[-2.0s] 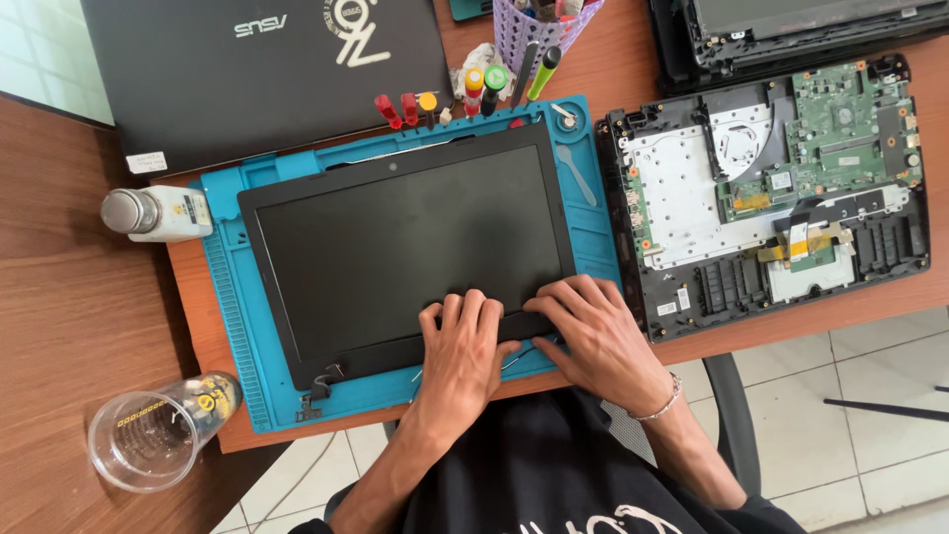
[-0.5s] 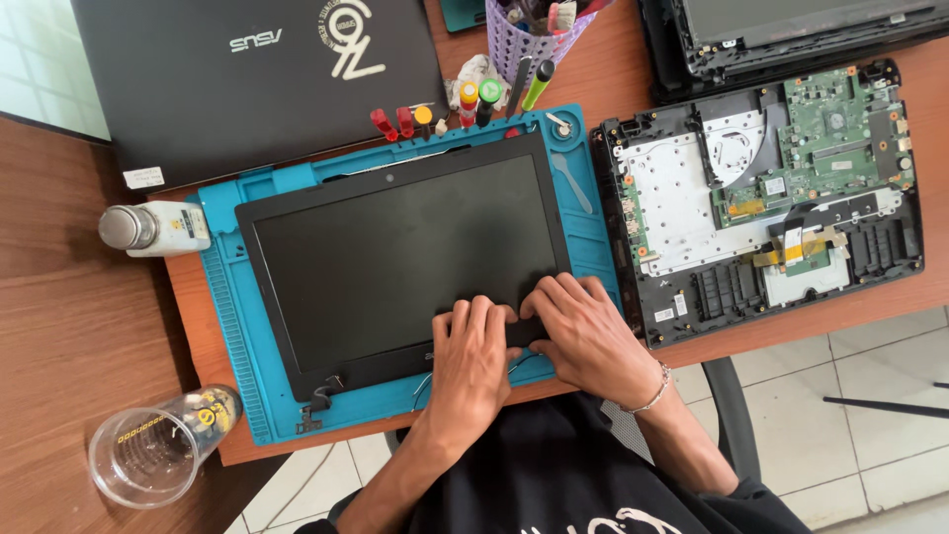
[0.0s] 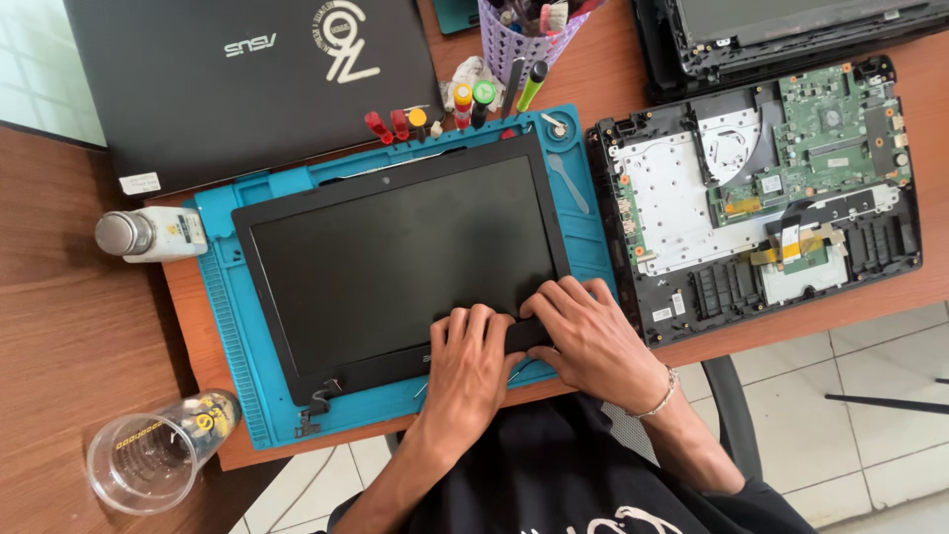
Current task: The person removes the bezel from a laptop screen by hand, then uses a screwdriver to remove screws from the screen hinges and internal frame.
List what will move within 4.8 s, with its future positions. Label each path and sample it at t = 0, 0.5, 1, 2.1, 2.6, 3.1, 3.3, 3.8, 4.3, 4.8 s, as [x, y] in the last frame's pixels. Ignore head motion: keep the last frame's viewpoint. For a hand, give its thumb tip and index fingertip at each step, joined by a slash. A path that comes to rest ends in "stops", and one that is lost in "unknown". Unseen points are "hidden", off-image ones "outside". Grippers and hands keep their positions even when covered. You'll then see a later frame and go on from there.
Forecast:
left hand: [521, 355]/[507, 323] [525, 353]/[512, 320] [499, 361]/[474, 332] [409, 386]/[382, 353] [386, 401]/[360, 363] [374, 404]/[343, 368] [354, 407]/[316, 375] [350, 413]/[316, 377] [316, 377]/[267, 349] [428, 330]/[412, 299]
right hand: [535, 353]/[532, 315] [544, 357]/[535, 317] [540, 357]/[536, 321] [427, 386]/[427, 354] [414, 391]/[413, 358] [399, 397]/[394, 372] [397, 395]/[388, 367] [374, 405]/[369, 378] [387, 407]/[389, 365] [525, 291]/[539, 253]

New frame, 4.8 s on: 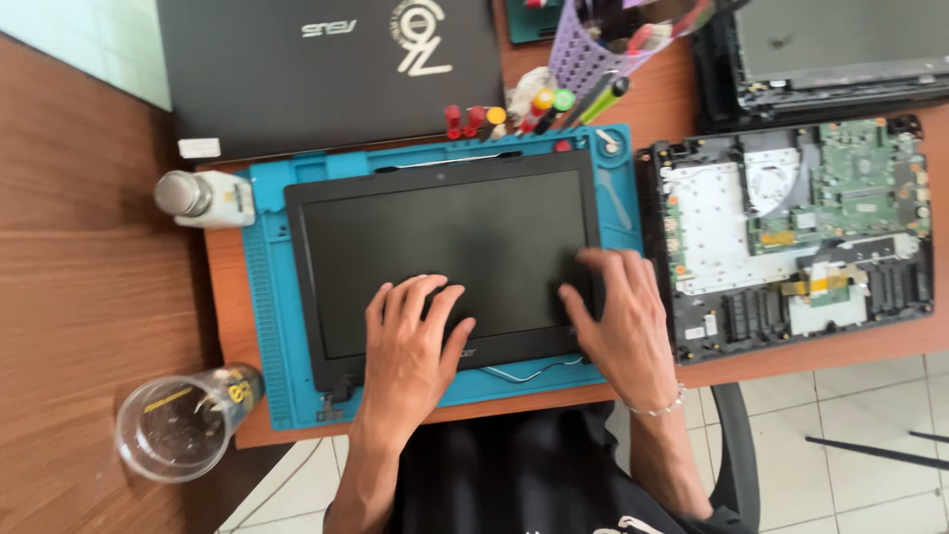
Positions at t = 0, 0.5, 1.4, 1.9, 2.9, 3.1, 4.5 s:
left hand: [468, 318]/[457, 287] [515, 285]/[528, 256] [534, 263]/[550, 226] [534, 263]/[547, 226] [577, 195]/[595, 156] [580, 201]/[598, 153] [541, 176]/[580, 130]
right hand: [568, 291]/[587, 255] [588, 266]/[606, 228] [576, 200]/[604, 208] [567, 187]/[600, 203] [581, 211]/[609, 205] [582, 209]/[609, 205] [582, 223]/[606, 207]

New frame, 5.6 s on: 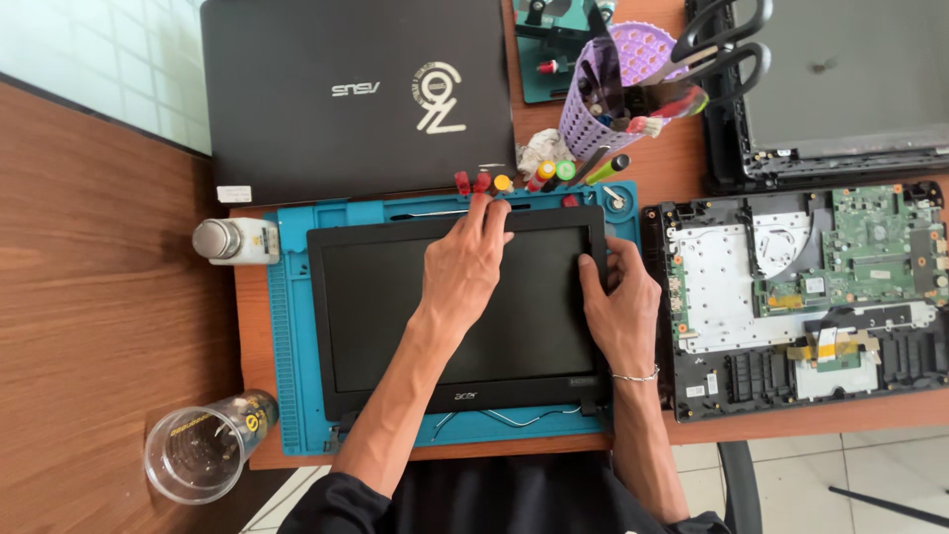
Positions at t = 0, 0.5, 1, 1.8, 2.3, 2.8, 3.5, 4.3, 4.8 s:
left hand: [509, 232]/[499, 211] [407, 241]/[387, 219] [368, 246]/[327, 227] [367, 246]/[307, 228] [367, 250]/[293, 242] [361, 251]/[296, 241] [300, 373]/[298, 350] [291, 372]/[293, 352] [288, 374]/[292, 354]
right hand: [583, 258]/[603, 244] [585, 253]/[599, 244] [584, 252]/[597, 244] [585, 250]/[595, 244] [584, 250]/[592, 244] [585, 252]/[593, 245] [593, 260]/[596, 250] [623, 295]/[623, 259] [636, 314]/[632, 275]

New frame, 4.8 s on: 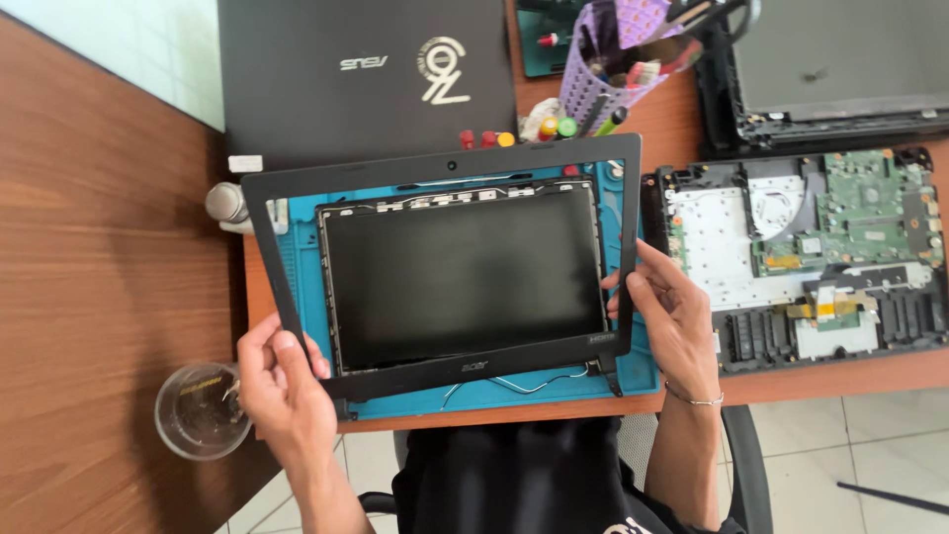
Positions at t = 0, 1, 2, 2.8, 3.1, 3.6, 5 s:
black Acer screen bezel: [458, 267] [510, 277] [737, 261] [769, 266] [771, 266] [755, 263] [785, 257]
left hand: [285, 334]/[290, 315] [355, 327]/[350, 313] [648, 287]/[642, 295] [710, 271]/[690, 288] [706, 270]/[682, 290] [706, 269]/[682, 288] [312, 338]/[302, 311]
right hand: [631, 277]/[627, 239] [714, 295]/[717, 275] outside outside outside outside [589, 294]/[592, 262]

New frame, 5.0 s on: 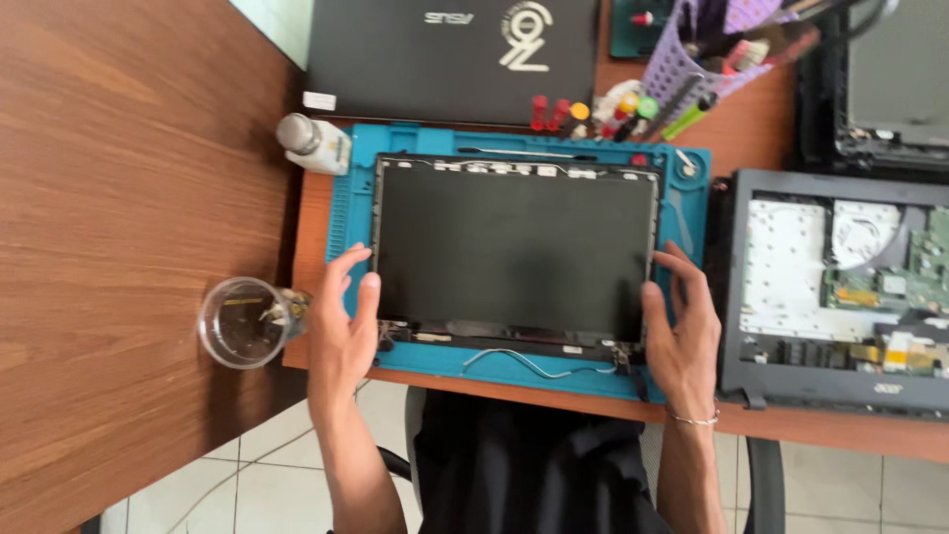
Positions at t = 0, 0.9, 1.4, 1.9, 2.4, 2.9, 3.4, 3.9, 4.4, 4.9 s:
laptop screen panel assembly: [513, 257] [509, 254] [506, 254] [511, 257] [512, 282] [513, 304] [505, 277] stops
left hand: [371, 272]/[365, 247] [360, 255]/[363, 242] [357, 254]/[364, 250] [361, 259]/[364, 258] [357, 276]/[360, 274] [359, 289]/[360, 290] [362, 261]/[358, 256] [396, 228]/[382, 209] [417, 197]/[406, 159] [418, 181]/[410, 157]
right hand: [650, 283]/[658, 252] [638, 277]/[656, 242] [639, 277]/[652, 250] [629, 275]/[651, 248] [636, 293]/[655, 269] [647, 306]/[665, 283] [634, 287]/[650, 266] [611, 259]/[631, 229] [475, 202]/[475, 161] [441, 182]/[442, 150]

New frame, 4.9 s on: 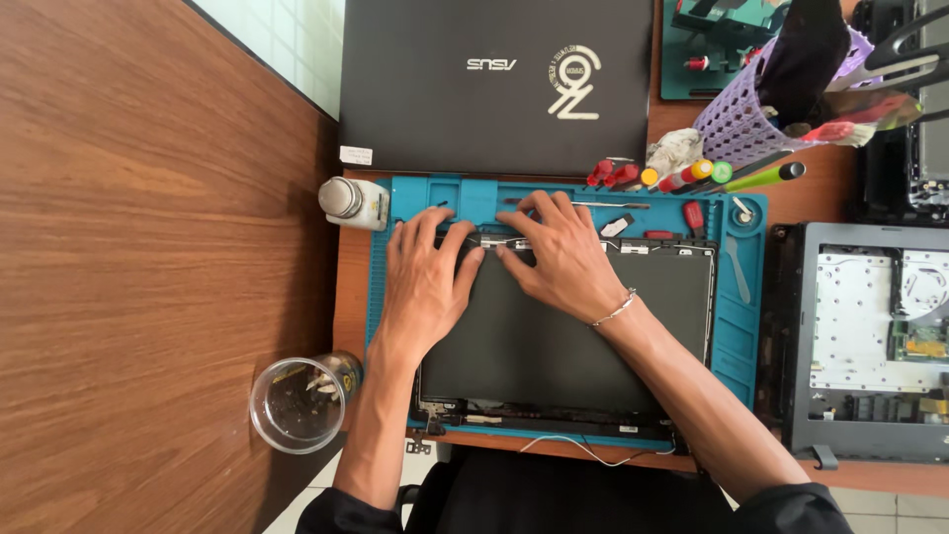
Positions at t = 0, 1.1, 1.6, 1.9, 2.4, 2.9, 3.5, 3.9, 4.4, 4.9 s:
small blue silicone compartment lid: [477, 199] [473, 169] [479, 200] [479, 200] [476, 200] [472, 189] [473, 172] [476, 180] [478, 175] [476, 185]
left hand: [477, 252]/[467, 226] [476, 221]/[460, 173] [472, 221]/[469, 202] [455, 217]/[454, 197] [453, 232]/[453, 200] [459, 204]/[458, 194] [445, 179]/[447, 158] [459, 183]/[456, 177] [451, 181]/[454, 163] [458, 190]/[452, 170]
right hand: [502, 252]/[503, 218] [507, 220]/[501, 187] [513, 202]/[503, 171] [513, 209]/[500, 182] [498, 213]/[489, 190] [493, 194]/[492, 187] [511, 198]/[500, 165] [492, 186]/[500, 186] [498, 186]/[501, 166] [503, 240]/[509, 217]

